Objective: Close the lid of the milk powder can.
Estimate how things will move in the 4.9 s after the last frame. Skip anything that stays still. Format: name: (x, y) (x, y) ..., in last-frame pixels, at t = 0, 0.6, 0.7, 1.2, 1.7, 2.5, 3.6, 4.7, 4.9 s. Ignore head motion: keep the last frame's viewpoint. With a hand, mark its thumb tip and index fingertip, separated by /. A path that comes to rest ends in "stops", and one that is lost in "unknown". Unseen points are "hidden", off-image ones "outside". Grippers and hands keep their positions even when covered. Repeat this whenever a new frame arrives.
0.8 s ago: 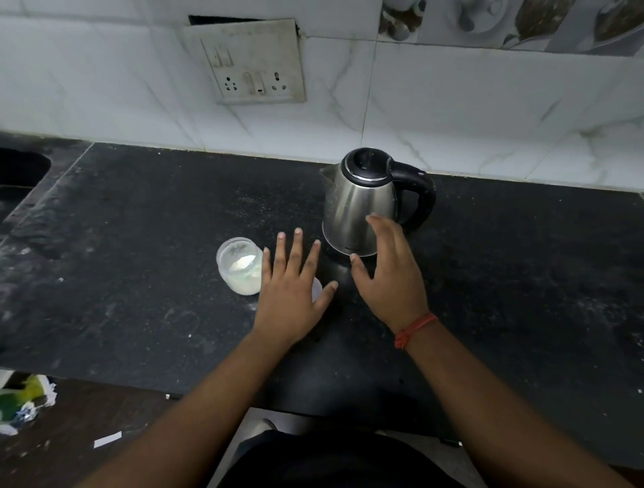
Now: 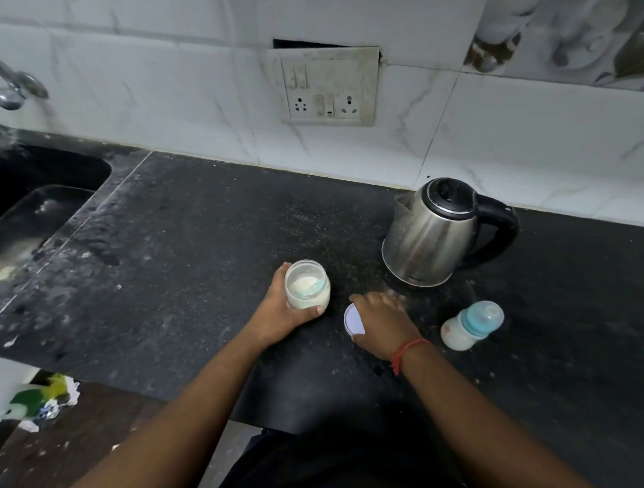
clear milk powder jar: (308, 287) (335, 288) (350, 289) (394, 302) (393, 294) (388, 289) (401, 304) (374, 301) (375, 300)
round lavender jar lid: (356, 319) (395, 281) (410, 274) (417, 290) (413, 281) (402, 275) (408, 274) (373, 286) (375, 286)
left hand: (321, 313)/(294, 265) (350, 314)/(324, 269) (364, 316)/(339, 267) (415, 323)/(385, 266) (415, 318)/(387, 260) (409, 311)/(381, 254) (423, 315)/(399, 266) (383, 322)/(356, 275) (392, 325)/(360, 274)
right hand: (354, 334)/(353, 296) (388, 291)/(396, 276) (398, 284)/(415, 280) (403, 316)/(402, 269) (394, 304)/(409, 260) (409, 305)/(406, 230) (384, 283)/(409, 266) (378, 313)/(387, 275) (377, 314)/(389, 275)

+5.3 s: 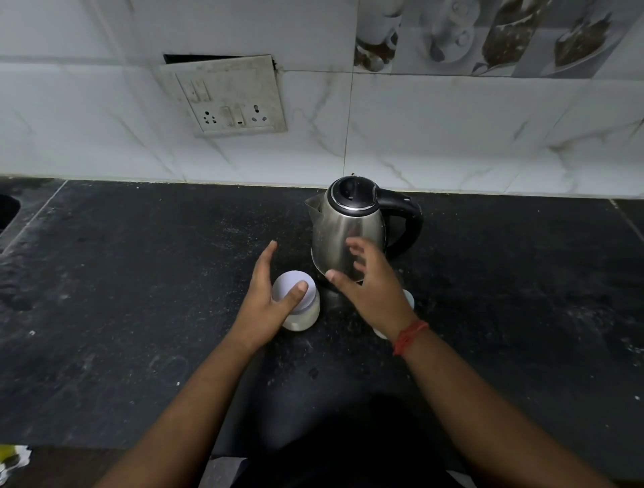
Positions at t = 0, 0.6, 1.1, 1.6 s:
steel electric kettle with black handle: (349, 229) (349, 229) (355, 229) (365, 234)
left hand: (306, 283)/(274, 242) (356, 220)/(324, 179) (356, 226)/(332, 185) (370, 230)/(340, 191)
right hand: (328, 274)/(345, 242) (403, 213)/(411, 198) (409, 222)/(409, 201) (417, 227)/(419, 203)

